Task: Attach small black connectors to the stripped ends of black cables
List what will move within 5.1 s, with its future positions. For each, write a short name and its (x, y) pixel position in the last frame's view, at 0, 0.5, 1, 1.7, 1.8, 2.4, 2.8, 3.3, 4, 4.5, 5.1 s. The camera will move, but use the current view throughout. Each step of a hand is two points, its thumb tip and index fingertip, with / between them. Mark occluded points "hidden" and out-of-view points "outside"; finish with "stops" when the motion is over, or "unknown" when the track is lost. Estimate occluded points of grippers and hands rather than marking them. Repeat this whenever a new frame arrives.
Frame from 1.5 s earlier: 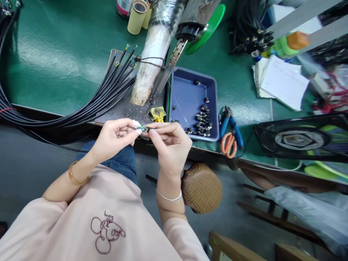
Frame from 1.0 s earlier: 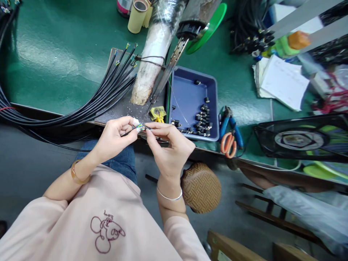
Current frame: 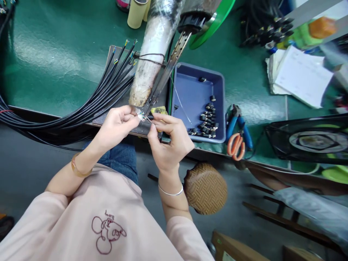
small black connector: (150, 117) (151, 115) (151, 116) (148, 119) (149, 121) (150, 138) (148, 139) (148, 137) (147, 131) (149, 121) (149, 116)
thin silver solder wire: (182, 106) (186, 109) (184, 109) (184, 105) (183, 103) (177, 107) (176, 107) (176, 104) (174, 104) (183, 110) (184, 105)
left hand: (148, 120)/(138, 122) (154, 118)/(139, 120) (150, 120)/(140, 120) (142, 123)/(135, 124) (142, 125)/(136, 127) (144, 142)/(139, 143) (140, 142)/(138, 144) (139, 141)/(135, 143) (143, 137)/(137, 136) (140, 127)/(136, 132) (145, 119)/(139, 126)
right hand: (153, 125)/(151, 129) (152, 121)/(149, 126) (151, 124)/(150, 130) (150, 127)/(149, 133) (155, 128)/(155, 130) (149, 139)/(147, 137) (152, 139)/(143, 134) (147, 139)/(145, 141) (192, 146)/(202, 139) (150, 129)/(148, 133) (151, 125)/(150, 132)

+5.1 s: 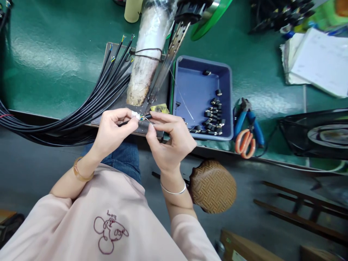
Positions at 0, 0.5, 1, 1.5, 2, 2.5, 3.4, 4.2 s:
black cable: (54, 144) (54, 144) (54, 144) (53, 144) (52, 145) (51, 145) (48, 147) (45, 151)
small black connector: (148, 116) (149, 114) (150, 114) (149, 114) (149, 114) (150, 114) (152, 134) (146, 131)
left hand: (144, 119)/(138, 126) (143, 116)/(140, 124) (144, 116)/(140, 124) (141, 118)/(139, 125) (143, 117)/(140, 124) (143, 117)/(140, 124) (141, 137)/(142, 138) (140, 135)/(137, 138)
right hand: (150, 125)/(149, 132) (150, 122)/(149, 128) (149, 121)/(148, 128) (148, 122)/(148, 129) (148, 120)/(146, 123) (149, 124)/(148, 132) (153, 129)/(150, 140) (144, 135)/(141, 136)

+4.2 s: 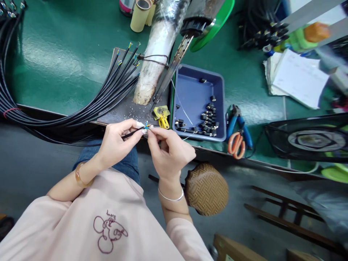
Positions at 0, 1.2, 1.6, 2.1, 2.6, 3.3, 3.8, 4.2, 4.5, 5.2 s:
black cable: (54, 143) (59, 140) (61, 139) stops
small black connector: (151, 128) (152, 119) (153, 116) (154, 113) (153, 115) (153, 114) (153, 121) (155, 122) (154, 120) (153, 114)
left hand: (145, 132)/(142, 135) (145, 123)/(141, 128) (147, 120)/(142, 125) (152, 118)/(144, 122) (148, 120)/(142, 125) (150, 119)/(142, 124) (156, 127)/(141, 134) (155, 125)/(142, 131) (148, 123)/(139, 130) (147, 119)/(142, 124)
right hand: (149, 132)/(147, 133) (153, 123)/(151, 130) (153, 121)/(152, 127) (153, 118)/(151, 124) (153, 120)/(153, 126) (152, 119)/(151, 123) (156, 124)/(155, 129) (166, 127)/(165, 127) (175, 133)/(178, 129) (154, 121)/(154, 127)

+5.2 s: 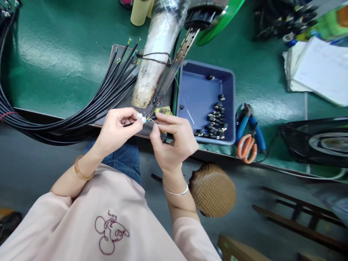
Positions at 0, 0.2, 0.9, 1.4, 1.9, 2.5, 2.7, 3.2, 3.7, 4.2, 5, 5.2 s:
black cable: (54, 144) (55, 142) (56, 142) (55, 142) (53, 144) (45, 150) (46, 148) (44, 150) (42, 150) (52, 147) (58, 143) (58, 142)
small black connector: (153, 117) (154, 115) (154, 116) (150, 119) (158, 132) (154, 140) (151, 139) (150, 133) (140, 137) (148, 130) (153, 118) (153, 116)
thin silver solder wire: (186, 107) (187, 106) (186, 105) (185, 105) (186, 108) (182, 110) (183, 110) (178, 114) (174, 112) (176, 113) (186, 106) (186, 103)
left hand: (146, 123)/(141, 128) (146, 121)/(141, 126) (150, 121)/(142, 125) (144, 124)/(138, 128) (146, 135)/(142, 144) (149, 144)/(141, 148) (145, 141)/(144, 145) (140, 138)/(145, 139) (144, 143)/(136, 144) (146, 135)/(137, 139) (151, 120)/(143, 126) (151, 118)/(143, 123)
right hand: (154, 125)/(154, 131) (154, 123)/(154, 130) (153, 125)/(151, 133) (150, 127)/(150, 135) (166, 131)/(158, 132) (156, 141)/(152, 137) (152, 138)/(150, 134) (148, 137)/(148, 141) (140, 139)/(138, 142) (190, 139)/(196, 135) (154, 126)/(153, 134) (154, 124)/(152, 131)

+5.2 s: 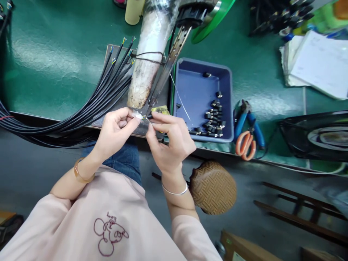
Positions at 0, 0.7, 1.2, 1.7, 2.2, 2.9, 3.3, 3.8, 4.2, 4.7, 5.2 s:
black cable: (54, 146) (53, 146) (50, 148) (51, 147) (52, 145) (51, 145) (48, 149) (50, 148) (41, 146) (31, 142) (37, 134)
small black connector: (149, 117) (150, 119) (149, 117) (150, 120) (150, 116) (149, 119) (148, 122) (140, 170) (119, 142) (66, 70) outside
thin silver solder wire: (182, 102) (181, 104) (180, 101) (180, 101) (180, 98) (181, 101) (180, 102) (195, 100) (207, 98) (209, 96) (250, 93)
left hand: (148, 119)/(140, 124) (152, 121)/(139, 128) (155, 119)/(138, 126) (154, 128)/(140, 127) (153, 122)/(140, 125) (149, 125)/(136, 127) (153, 130)/(135, 132) (133, 167)/(129, 172) (110, 141)/(109, 142) (106, 105)/(108, 101) (68, 73)/(55, 73)

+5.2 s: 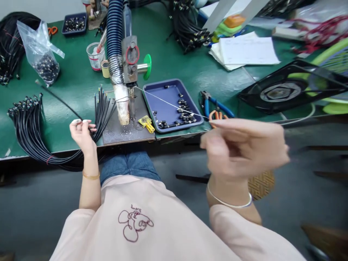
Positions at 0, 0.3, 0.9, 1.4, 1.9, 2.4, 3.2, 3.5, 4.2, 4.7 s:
thin silver solder wire: (173, 105) (164, 94) (158, 106) (142, 114) (142, 114) stops
small black connector: hidden hidden (188, 118) (143, 134) (142, 136) (142, 136) (142, 135) (144, 136) (155, 128) (144, 137)
left hand: (87, 120)/(80, 122) (126, 147)/(122, 139) (117, 138)/(120, 142) (136, 139)/(132, 140) (144, 142)/(139, 142) (142, 140)/(138, 142) (139, 141)/(137, 143) (140, 142)/(139, 144) stops
right hand: (202, 130)/(196, 123) (187, 114)/(190, 115) (173, 117)/(178, 119) (145, 136)/(144, 140) (141, 138)/(142, 141) (147, 137)/(144, 139) (143, 142)/(139, 143) (148, 138)/(144, 137) (156, 134)/(155, 137) (144, 143)/(143, 145)

